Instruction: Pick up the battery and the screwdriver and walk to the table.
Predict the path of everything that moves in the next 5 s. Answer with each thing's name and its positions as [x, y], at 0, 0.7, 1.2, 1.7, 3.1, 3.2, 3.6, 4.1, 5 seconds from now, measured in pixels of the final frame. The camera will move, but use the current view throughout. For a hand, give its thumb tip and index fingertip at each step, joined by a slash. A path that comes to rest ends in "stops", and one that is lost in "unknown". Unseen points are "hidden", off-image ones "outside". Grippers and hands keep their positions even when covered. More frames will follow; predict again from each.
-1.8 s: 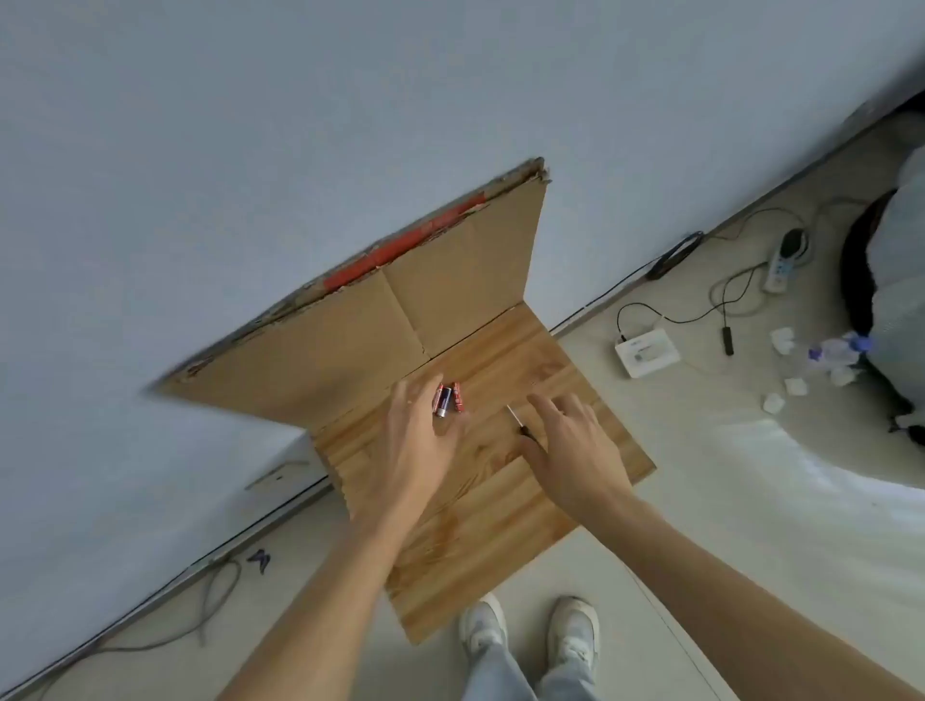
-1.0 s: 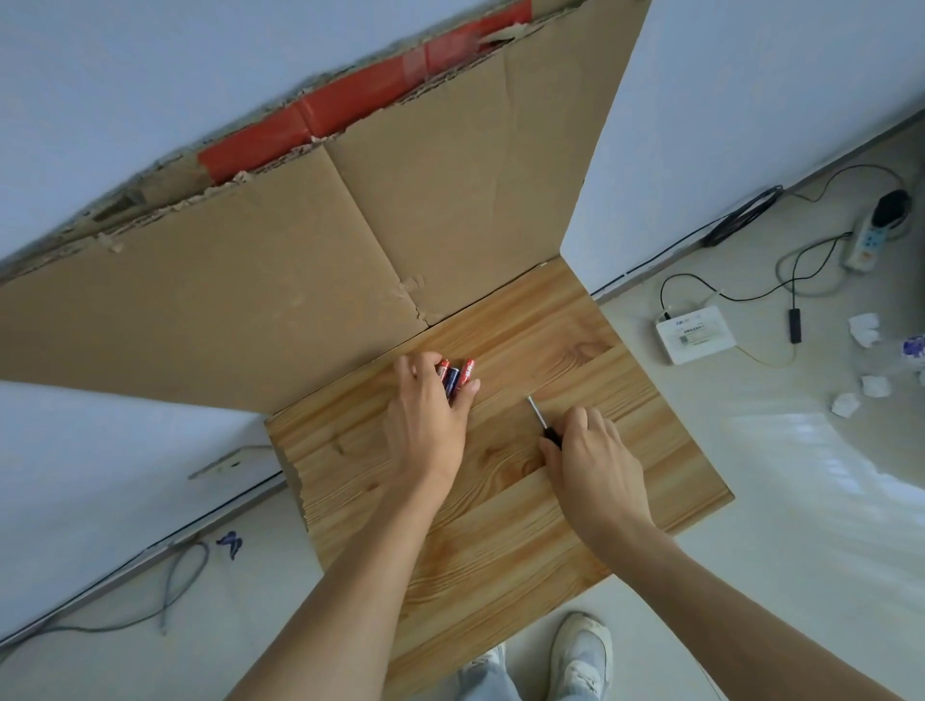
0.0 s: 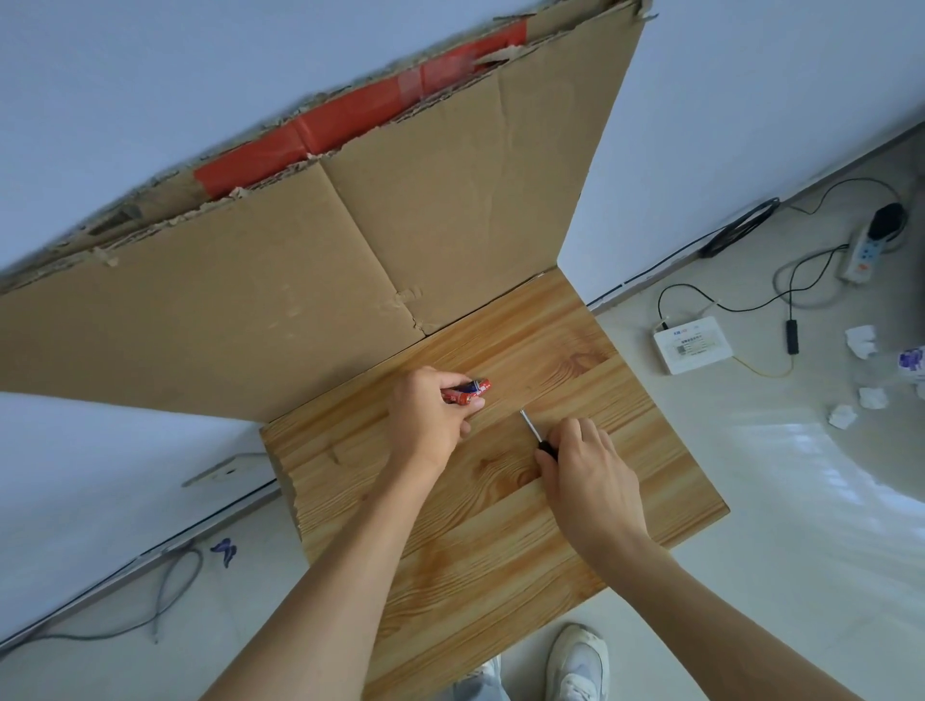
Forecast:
bunch of red and blue batteries: [465, 390] [452, 374] hidden hidden hidden hidden hidden hidden hidden
left hand: [480, 402]/[472, 382] [472, 366]/[477, 378] unknown
right hand: [544, 445]/[556, 450] [562, 442]/[573, 452] outside unknown

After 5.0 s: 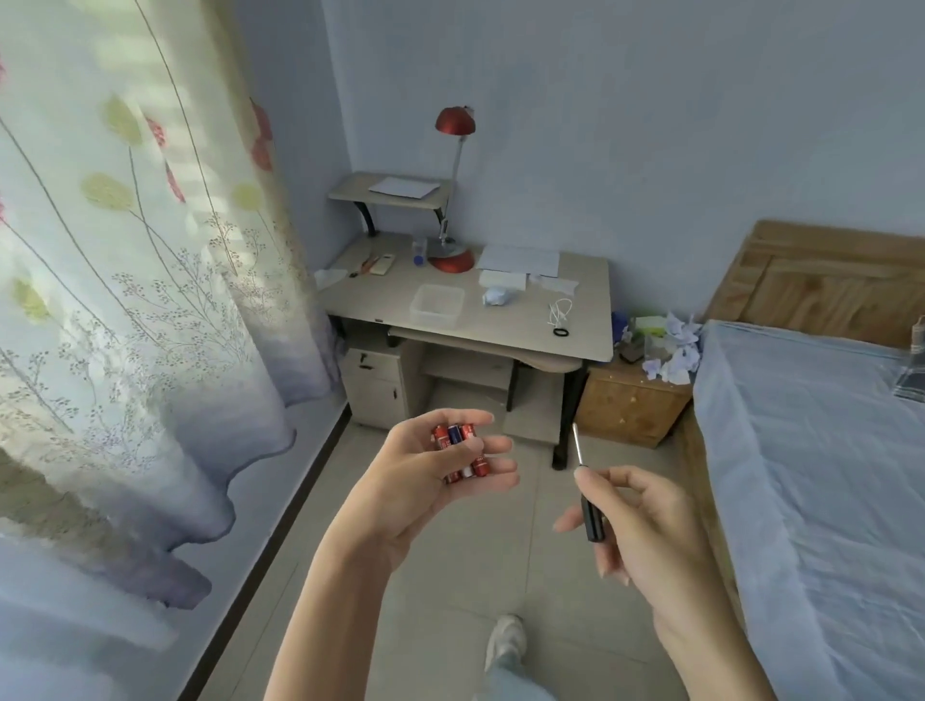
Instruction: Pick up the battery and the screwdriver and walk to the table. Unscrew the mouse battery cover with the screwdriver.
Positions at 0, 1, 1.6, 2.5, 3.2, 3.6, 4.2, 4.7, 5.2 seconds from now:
bunch of red and blue batteries: [458, 445] [496, 197] [514, 261] [510, 278] [506, 279] [506, 272] stops
black-handled screwdriver: [585, 484] [566, 213] [556, 276] [550, 297] [552, 305] [551, 304] [548, 281] [528, 282] [524, 294]
left hand: [471, 447]/[483, 428] [500, 205]/[508, 202] [507, 270]/[517, 271] [503, 287]/[513, 284] [504, 288]/[512, 280] [500, 278]/[507, 268] [507, 300]/[499, 294] [504, 318]/[504, 306] [504, 321]/[509, 307]
right hand: [585, 470]/[583, 492] [568, 208]/[566, 215] [557, 275]/[558, 280] [552, 296]/[555, 301] [555, 304]/[557, 309] [553, 307]/[555, 307] [548, 281]/[551, 286] [528, 283]/[530, 283] [524, 292]/[524, 296]

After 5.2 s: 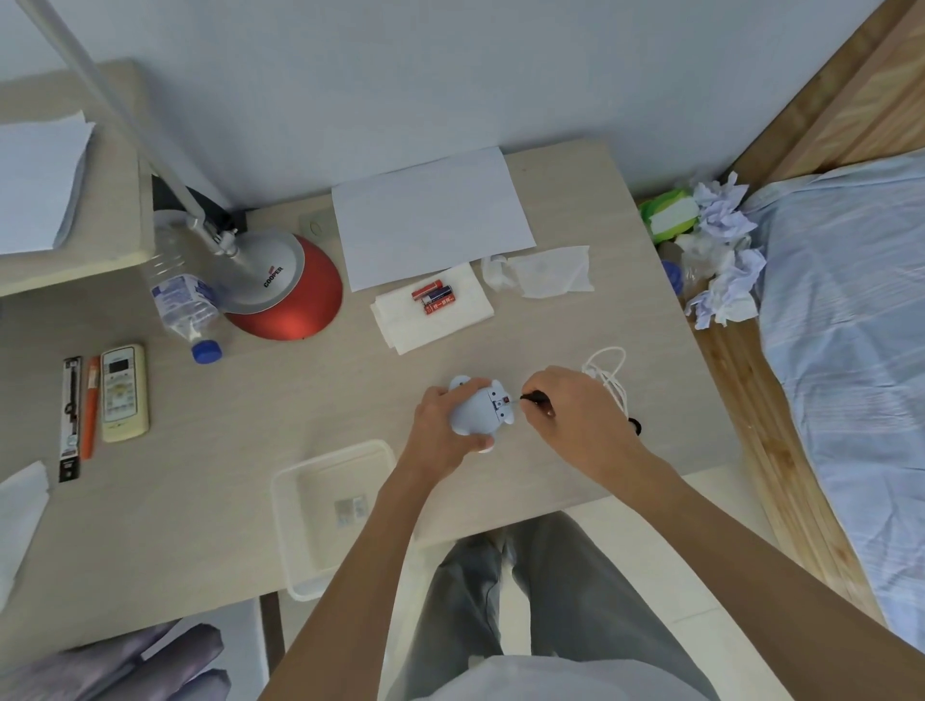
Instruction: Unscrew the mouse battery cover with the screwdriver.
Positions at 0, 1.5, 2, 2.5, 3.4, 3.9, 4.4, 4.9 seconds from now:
black-handled screwdriver: [530, 397] [534, 395] [526, 391] [521, 391] [528, 395] [531, 401] [545, 350] [533, 356]
right hand: [530, 395]/[531, 397] [521, 391]/[537, 382] [519, 388]/[535, 389] [525, 392]/[527, 384] [522, 396]/[538, 393] [523, 400]/[536, 398] [548, 345]/[555, 350] [537, 355]/[546, 364]

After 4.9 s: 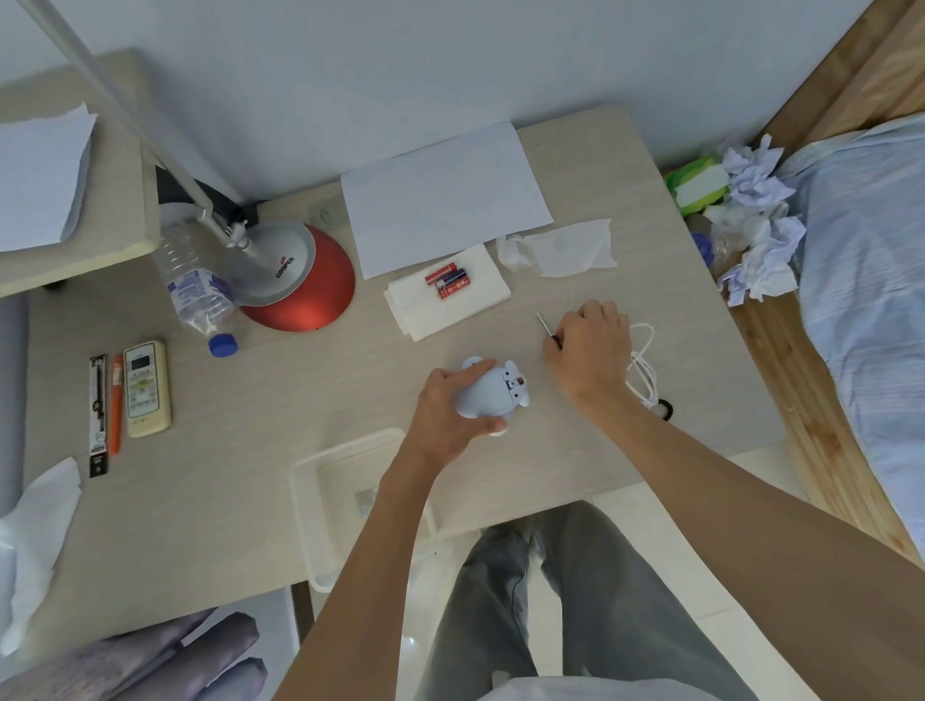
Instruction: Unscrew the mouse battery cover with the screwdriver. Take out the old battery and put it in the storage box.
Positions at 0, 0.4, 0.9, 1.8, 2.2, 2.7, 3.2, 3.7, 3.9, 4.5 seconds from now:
pale blue battery cover: [486, 395] [482, 396] [486, 400] [489, 401] [488, 401] [487, 396] [489, 387] [351, 364] [356, 371] [356, 373]
left hand: [505, 421]/[488, 362] [499, 420]/[482, 363] [483, 418]/[493, 369] [471, 423]/[508, 380] [473, 424]/[508, 380] [495, 418]/[480, 374] [490, 404]/[482, 365] [357, 380]/[347, 345] [359, 392]/[352, 354] [465, 401]/[483, 360]
right hand: [558, 337]/[568, 346] [537, 391]/[520, 342] [502, 418]/[495, 381] [512, 422]/[494, 377] [512, 423]/[494, 379] [505, 422]/[495, 376] stops

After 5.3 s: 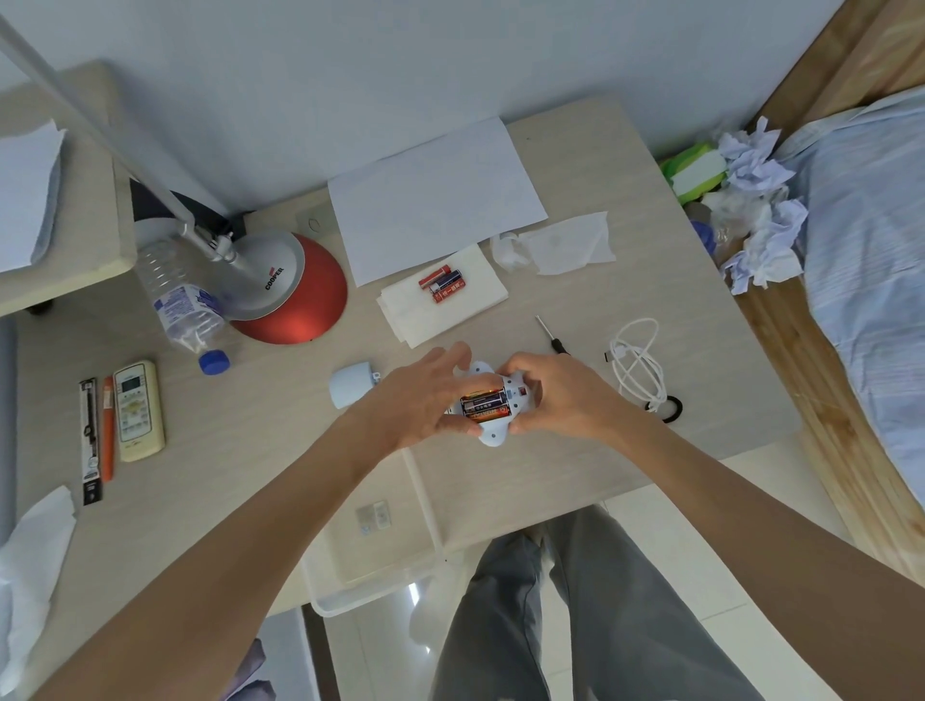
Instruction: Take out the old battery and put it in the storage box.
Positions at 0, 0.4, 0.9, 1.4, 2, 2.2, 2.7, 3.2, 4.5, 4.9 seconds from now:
orange battery: [484, 389] [484, 389] [483, 391] [430, 409] [379, 502] [379, 505] [349, 472] stops
left hand: [479, 425]/[499, 376] [494, 407]/[503, 374] [499, 399]/[496, 377] [439, 414]/[432, 399] [398, 497]/[392, 486] [400, 503]/[394, 485] [476, 421]/[469, 400] [503, 420]/[499, 385] [503, 426]/[488, 378] [501, 425]/[487, 373]
right hand: [506, 429]/[503, 383] [507, 429]/[503, 384] [509, 431]/[505, 387] [506, 430]/[504, 386] [507, 432]/[504, 388] [510, 431]/[503, 387] [509, 431]/[504, 388] [502, 431]/[505, 387] [520, 410]/[470, 391] [514, 409]/[468, 388]

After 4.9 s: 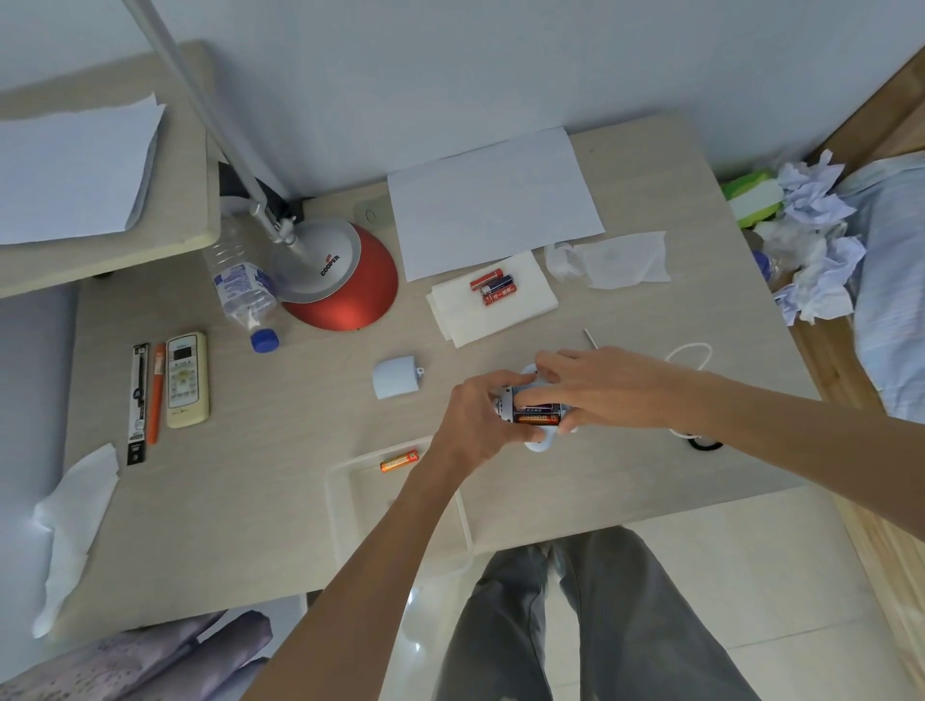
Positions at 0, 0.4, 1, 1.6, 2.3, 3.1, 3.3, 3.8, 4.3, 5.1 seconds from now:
dark blue battery: [538, 409] [542, 413] [531, 410] [519, 404] [423, 500] [422, 483] [422, 478] [422, 465] stops
orange battery: [538, 419] [540, 426] [530, 422] [525, 417] [521, 417] [539, 416] [535, 416] [525, 416] [526, 412] [524, 406]
left hand: [540, 434]/[530, 380] [530, 413]/[524, 380] [512, 408]/[512, 382] [504, 402]/[514, 390] [416, 510]/[418, 496] [516, 444]/[532, 404] [511, 438]/[540, 405] [520, 429]/[546, 399] [527, 424]/[544, 393] [535, 404]/[526, 384]
right hand: [557, 419]/[513, 394] [560, 436]/[552, 391] [543, 426]/[535, 386] [540, 429]/[528, 394] [540, 431]/[530, 399] [547, 428]/[541, 407] [549, 427]/[551, 410] [545, 427]/[539, 403] stops

